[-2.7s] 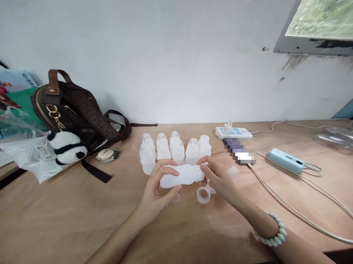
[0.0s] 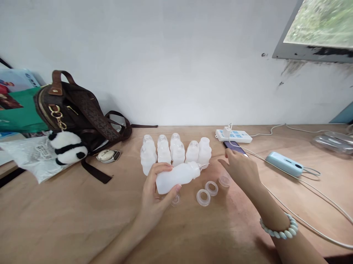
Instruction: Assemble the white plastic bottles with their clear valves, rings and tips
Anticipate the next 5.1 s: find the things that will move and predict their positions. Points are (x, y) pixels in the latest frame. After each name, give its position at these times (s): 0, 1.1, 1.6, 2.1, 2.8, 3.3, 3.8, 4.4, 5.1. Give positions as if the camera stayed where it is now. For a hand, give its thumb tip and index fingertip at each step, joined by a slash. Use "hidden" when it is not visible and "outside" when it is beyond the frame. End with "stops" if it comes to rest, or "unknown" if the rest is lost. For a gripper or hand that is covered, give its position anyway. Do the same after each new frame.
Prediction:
white plastic bottle: (176, 177) (186, 190) (187, 191) (189, 192) (183, 178) (193, 171) (194, 169) (194, 161) (192, 157)
white plastic bottle: (192, 153) (192, 153) (192, 153) (192, 153) (192, 153) (192, 153) (192, 153) (191, 145) (189, 140)
clear ring with tip: (197, 169) (208, 188) (208, 190) (210, 191) (203, 169) (202, 164) hidden hidden hidden
clear dome cap: (226, 178) (213, 188) (212, 190) (213, 191) (210, 167) (205, 163) hidden hidden hidden
left hand: (177, 182)/(173, 172) (187, 197)/(186, 184) (188, 198)/(186, 185) (189, 199)/(187, 186) (181, 185)/(176, 172) (171, 178)/(172, 169) (172, 178)/(174, 168) (172, 180)/(176, 173) (173, 179)/(177, 173)
right hand: (222, 158)/(226, 161) (197, 177)/(198, 179) (201, 178)/(198, 171) (204, 180)/(205, 176) (197, 176)/(202, 164) (196, 171)/(198, 156) (193, 173)/(188, 159) (194, 185)/(190, 177) (193, 185)/(190, 172)

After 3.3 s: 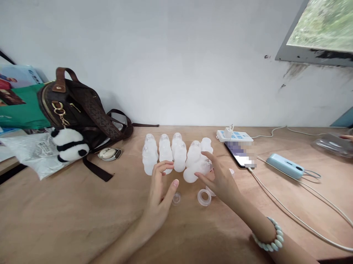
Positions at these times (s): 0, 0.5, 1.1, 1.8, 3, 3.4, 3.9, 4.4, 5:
white plastic bottle: (195, 171) (194, 169) (195, 160) (193, 157) stops
white plastic bottle: (194, 153) (194, 153) (194, 144) (191, 140) stops
clear screw ring: (211, 190) (211, 190) hidden hidden (203, 173) (187, 188) (187, 193) stops
clear nipple tip: (176, 199) (176, 199) (176, 199) (176, 199) (183, 189) (186, 189) (186, 193) stops
left hand: (173, 177)/(175, 168) (174, 177)/(176, 168) (174, 179)/(178, 172) (175, 178)/(179, 173) (179, 195)/(186, 187) (186, 198)/(184, 179) (188, 200)/(186, 193) (188, 201)/(184, 196) (185, 201)/(188, 192)
right hand: (197, 170)/(200, 156) (195, 173)/(190, 158) (194, 184)/(191, 176) (194, 184)/(191, 172) (203, 175)/(200, 172) (184, 193)/(182, 184) (188, 187)/(187, 194) (191, 186)/(188, 193) (189, 182)/(189, 186)

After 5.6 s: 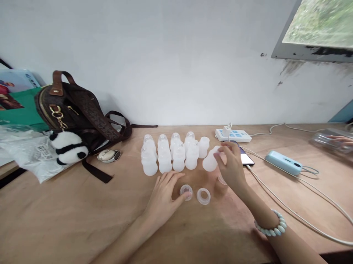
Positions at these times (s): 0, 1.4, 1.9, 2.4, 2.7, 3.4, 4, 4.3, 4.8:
white plastic bottle: (212, 159) (173, 170) (177, 176) (177, 174) (177, 174) (179, 172) (183, 174) (182, 176) (184, 181)
clear screw ring: (186, 192) (200, 167) (196, 174) (196, 172) (197, 171) (197, 168) (200, 170) (200, 172) (202, 174)
clear nipple tip: (186, 191) (207, 168) (202, 175) (203, 170) (203, 169) (204, 166) (207, 168) (207, 170) (209, 171)
left hand: (188, 191)/(186, 178) (163, 168)/(165, 166) (166, 168)/(170, 174) (172, 174)/(171, 167) (170, 168)/(171, 173) (174, 171)/(173, 167) (182, 180)/(176, 169) (179, 175)/(176, 172) (181, 190)/(177, 179)
right hand: (217, 153)/(216, 154) (197, 174)/(198, 160) (198, 177)/(191, 169) (196, 171)/(195, 166) (195, 177)/(195, 167) (200, 168)/(196, 163) (197, 171)/(197, 165) (199, 172)/(196, 166) (200, 171)/(199, 168)

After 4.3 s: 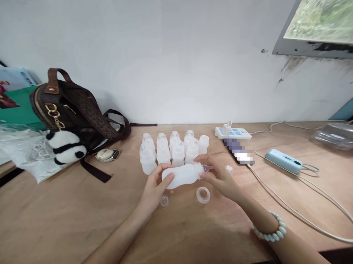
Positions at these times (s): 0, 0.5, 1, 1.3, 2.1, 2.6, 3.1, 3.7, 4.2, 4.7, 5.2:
white plastic bottle: (181, 175) (184, 180) (182, 179) (181, 178) (178, 181) (179, 180) (190, 179) (208, 155) (205, 153) stops
clear screw ring: (199, 171) (202, 173) (201, 173) (200, 172) (199, 180) (199, 177) (201, 168) (212, 147) (209, 145) stops
clear screw ring: (203, 194) (203, 194) (203, 194) (203, 194) (203, 194) (203, 194) (203, 194) (203, 194) (203, 194) (197, 180) (187, 188)
clear nipple tip: (206, 169) (209, 169) (208, 169) (208, 169) (207, 179) (208, 176) (205, 164) hidden hidden hidden hidden
clear nipple tip: (164, 200) hidden hidden hidden hidden hidden hidden hidden hidden (179, 192) (187, 190)
clear dome cap: (228, 170) (228, 170) (228, 170) (228, 170) (208, 179) (209, 177) (205, 164) (213, 143) (210, 142) stops
left hand: (178, 174)/(176, 170) (181, 189)/(176, 178) (177, 184)/(173, 174) (176, 182)/(172, 173) (174, 180)/(172, 173) (172, 177)/(172, 171) (190, 192)/(181, 175) (173, 177)/(174, 173) (168, 207)/(183, 192) (177, 197)/(186, 184) (182, 198)/(186, 178)
right hand: (199, 171)/(196, 165) (200, 169)/(199, 166) (218, 171)/(220, 169) (219, 152)/(221, 151) (193, 187)/(194, 175) (193, 183)/(197, 171) (189, 189)/(191, 175) (207, 162)/(209, 154) (205, 169)/(212, 171) (198, 188)/(199, 181) (189, 195)/(188, 182)

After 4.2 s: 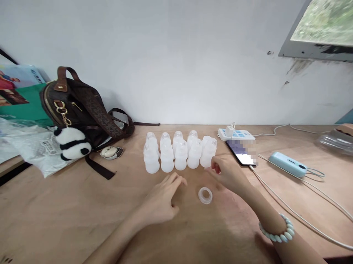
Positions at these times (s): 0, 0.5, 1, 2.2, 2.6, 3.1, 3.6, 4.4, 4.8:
white plastic bottle: (206, 142) (206, 142) (206, 142) (206, 142) (206, 142) (223, 133) (182, 171) (178, 174) (180, 177)
clear screw ring: (205, 195) (200, 180) (190, 188) (187, 196) (187, 195) (188, 191) (188, 191) (197, 172) (196, 175)
clear nipple tip: hidden (181, 191) (189, 189) (187, 196) (188, 193) (188, 190) (188, 190) (204, 172) (202, 174)
left hand: (170, 206)/(185, 192) (179, 197)/(188, 184) (184, 198)/(188, 178) (190, 205)/(187, 201) (185, 201)/(194, 189) (189, 197)/(191, 178) (178, 177)/(171, 163) (171, 167)/(171, 174) (174, 169)/(173, 176)
right hand: (207, 169)/(214, 171) (200, 188)/(201, 181) (190, 194)/(190, 182) (188, 188)/(190, 195) (227, 142)/(221, 139) (231, 136)/(233, 137) (195, 173)/(198, 164) (196, 178)/(195, 166) (193, 183)/(192, 168)

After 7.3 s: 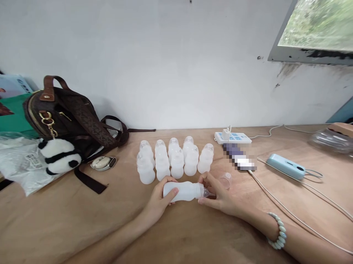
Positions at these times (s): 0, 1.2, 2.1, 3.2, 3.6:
clear nipple tip: (207, 193) (206, 193) (206, 194) (204, 189) (203, 186)
clear dome cap: (226, 180) (226, 180) (226, 180) (221, 182) (213, 191)
right hand: (197, 199)/(199, 188) (197, 196)/(199, 190) (196, 202)/(198, 193) (214, 174)/(216, 178) (205, 182)/(207, 187)

